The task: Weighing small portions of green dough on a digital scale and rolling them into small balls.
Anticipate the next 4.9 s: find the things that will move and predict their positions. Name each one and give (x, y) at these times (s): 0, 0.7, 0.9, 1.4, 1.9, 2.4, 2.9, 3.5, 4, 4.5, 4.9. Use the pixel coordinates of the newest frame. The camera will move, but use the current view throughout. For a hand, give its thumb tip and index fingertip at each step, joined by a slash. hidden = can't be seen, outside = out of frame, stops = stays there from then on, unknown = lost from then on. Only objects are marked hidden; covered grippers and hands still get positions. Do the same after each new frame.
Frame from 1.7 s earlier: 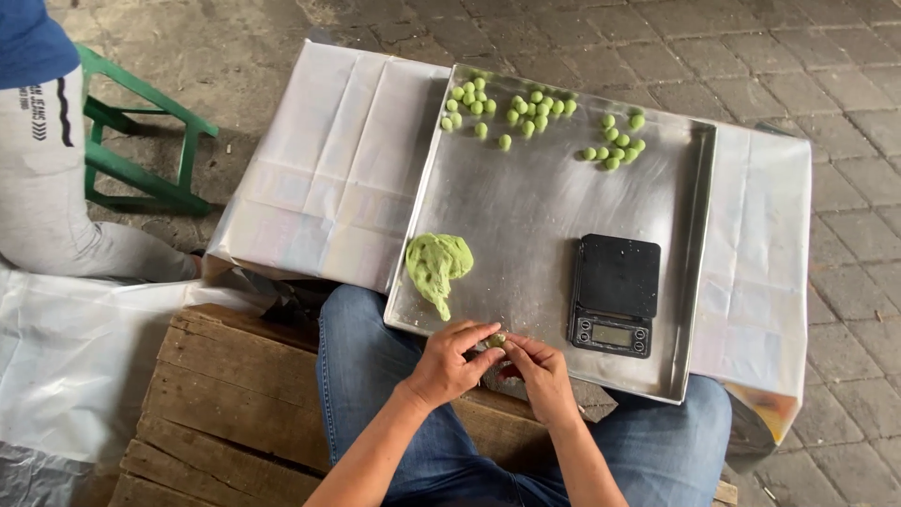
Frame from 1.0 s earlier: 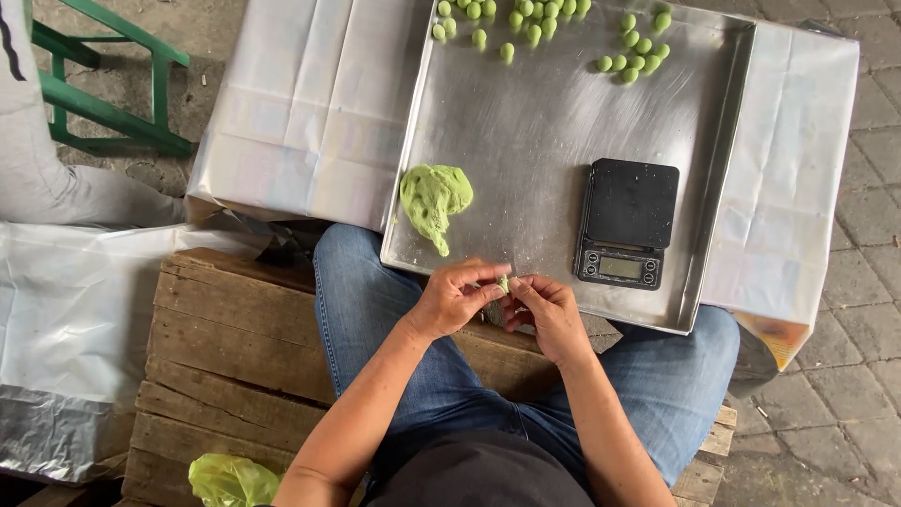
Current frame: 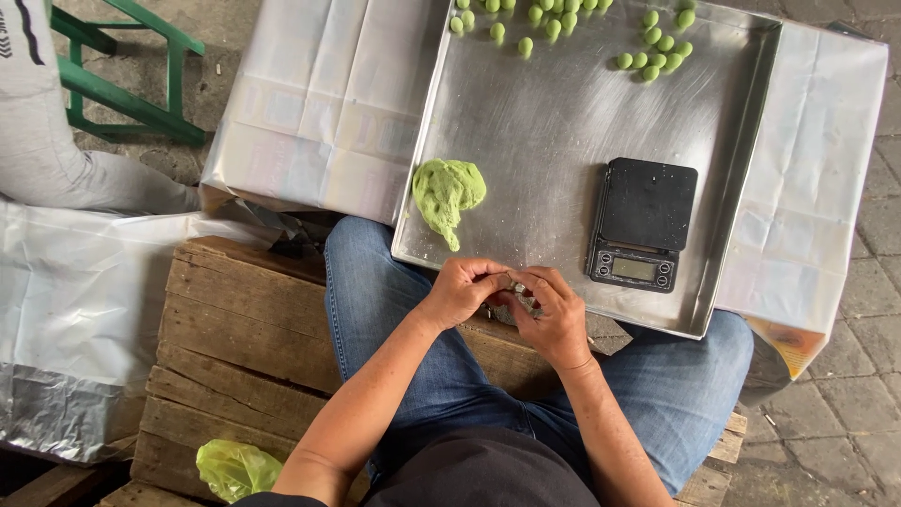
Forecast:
small piece of green dough: (512, 282) (543, 267) (539, 266) (461, 238) (550, 259) (623, 219) (619, 219) (523, 291) (527, 288) (528, 303) (519, 313)
left hand: (514, 276)/(520, 271) (446, 244)/(458, 236) (454, 240)/(458, 236) (455, 238)/(461, 233) (492, 262)/(500, 255) (487, 250)/(491, 248) (489, 254)/(494, 250) (519, 295)/(519, 291) (524, 293)/(527, 284) (520, 296)/(525, 299) (517, 309)/(513, 313)
right hand: (506, 288)/(513, 276) (544, 272)/(546, 263) (538, 271)/(535, 261) (461, 235)/(463, 242) (556, 264)/(553, 252) (666, 218)/(662, 207) (616, 218)/(622, 216) (535, 296)/(522, 290) (521, 294)/(529, 280) (528, 311)/(533, 293) (526, 327)/(515, 301)

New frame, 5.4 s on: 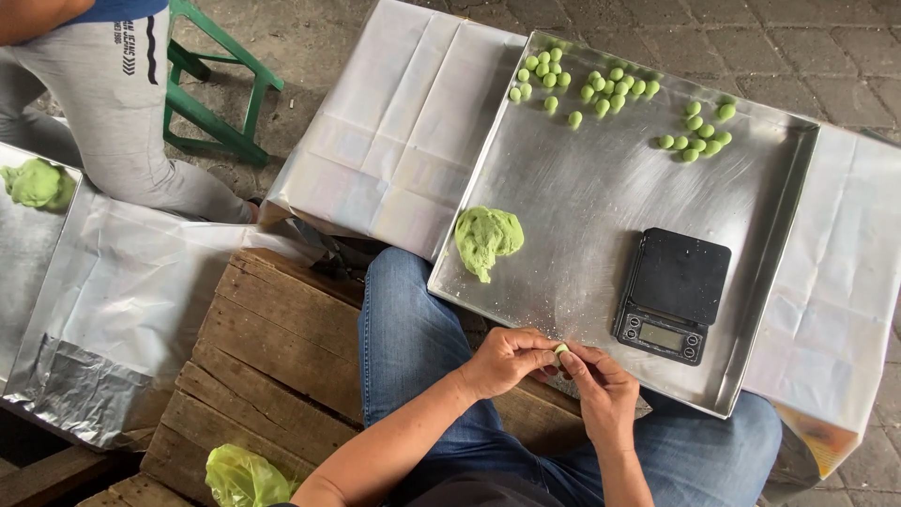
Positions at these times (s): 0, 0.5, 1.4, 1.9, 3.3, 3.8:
left hand: (554, 356)/(565, 350) (550, 350)/(561, 334) (552, 349)/(552, 338) (556, 361)/(561, 352) (564, 367)/(567, 355) (581, 358)/(585, 349)
right hand: (566, 358)/(567, 344) (576, 359)/(579, 348) (565, 363)/(570, 354) (566, 362)/(566, 349) (567, 357)/(566, 376) (578, 352)/(574, 367)

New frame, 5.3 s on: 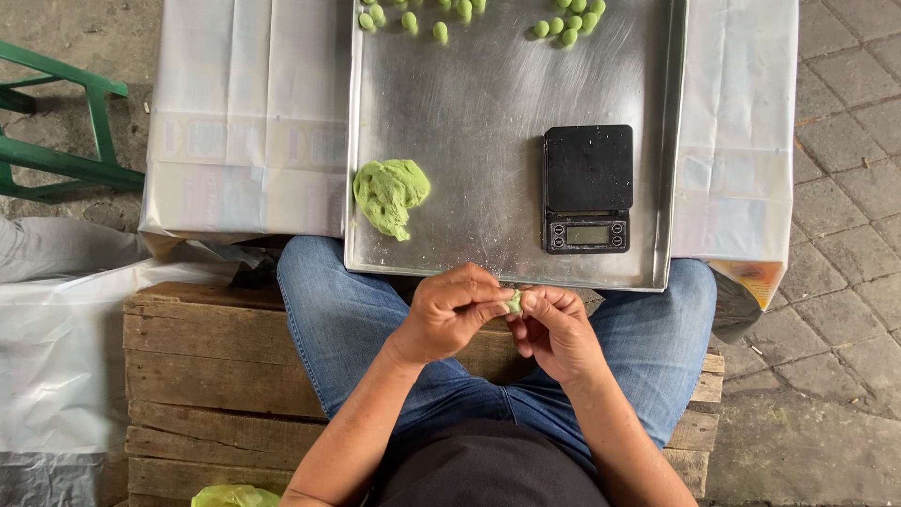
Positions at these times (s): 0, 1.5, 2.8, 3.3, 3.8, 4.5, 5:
left hand: (512, 306)/(514, 300) (496, 297)/(494, 294) (497, 293)/(499, 291) (507, 303)/(515, 298) (499, 290)/(498, 293) (507, 298)/(511, 295) (498, 286)/(507, 283)
right hand: (524, 295)/(517, 310) (515, 290)/(506, 293) (509, 306)/(510, 291) (527, 295)/(518, 306) (511, 303)/(513, 294) (525, 290)/(517, 287) (517, 295)/(507, 286)

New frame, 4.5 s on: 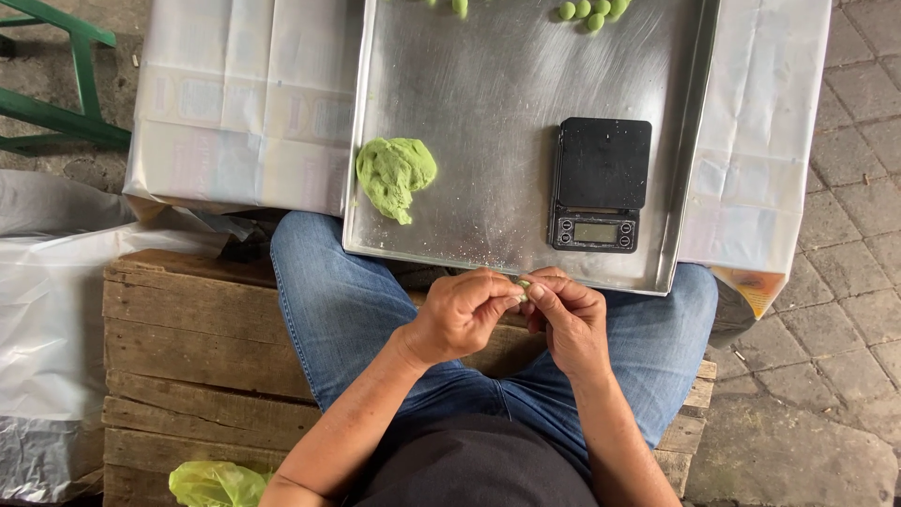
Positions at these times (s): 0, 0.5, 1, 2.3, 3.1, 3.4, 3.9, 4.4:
small piece of green dough: (522, 284) (518, 285) (533, 291) (519, 307) (512, 296) (516, 293) stops
left hand: (517, 295)/(521, 293) (509, 283)/(518, 281) (518, 302)/(517, 283) (515, 310)/(529, 287) (514, 308)/(516, 264) (505, 291)/(511, 284) (508, 295)/(520, 290) (507, 293)/(516, 291)
right hand: (533, 288)/(525, 284) (524, 291)/(514, 281) (539, 295)/(537, 274) (505, 302)/(519, 292) (517, 299)/(519, 295) (508, 307)/(517, 297) (525, 297)/(524, 295) (524, 296)/(524, 302)

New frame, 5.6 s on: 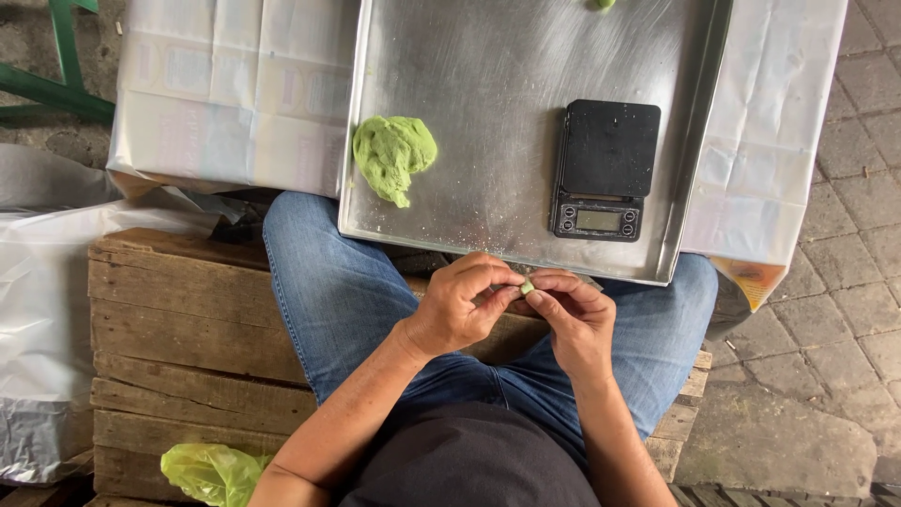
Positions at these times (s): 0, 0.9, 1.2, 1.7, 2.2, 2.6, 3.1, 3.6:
small piece of green dough: (527, 286) (530, 284) (509, 267) (512, 270) (510, 265) (513, 264) (514, 270) (514, 274)
left hand: (517, 286)/(521, 281) (510, 282)/(522, 268) (503, 269)/(506, 263) (503, 271)/(513, 264) (505, 268)/(508, 259) (512, 267)/(512, 257) (508, 269)/(510, 270) (510, 271)/(509, 276)
right hand: (528, 294)/(533, 285) (534, 293)/(537, 280) (514, 275)/(513, 266) (527, 268)/(512, 269) (512, 273)/(517, 261) (518, 270)/(519, 258) (513, 281)/(519, 268) (510, 281)/(522, 272)

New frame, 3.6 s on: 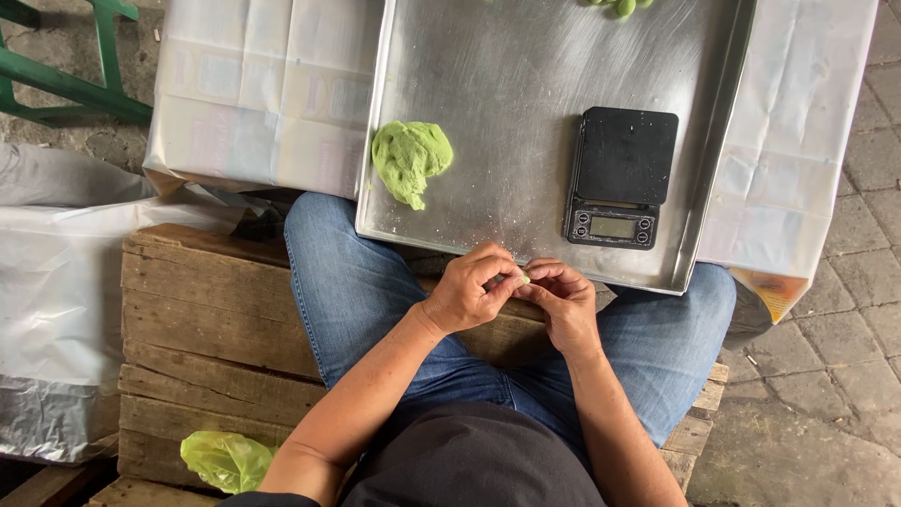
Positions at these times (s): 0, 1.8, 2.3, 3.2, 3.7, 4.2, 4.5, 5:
left hand: (520, 275)/(519, 280) (465, 285)/(561, 248) (452, 253)/(537, 220) (457, 281)/(550, 244) (457, 294)/(554, 247) (433, 264)/(534, 232) (453, 276)/(555, 235) (467, 271)/(563, 233)
right hand: (520, 285)/(532, 277) (492, 405)/(522, 280) (474, 419)/(496, 290) (464, 432)/(476, 297) (477, 409)/(498, 271) (472, 408)/(495, 271) (464, 420)/(494, 286) (445, 432)/(465, 302)

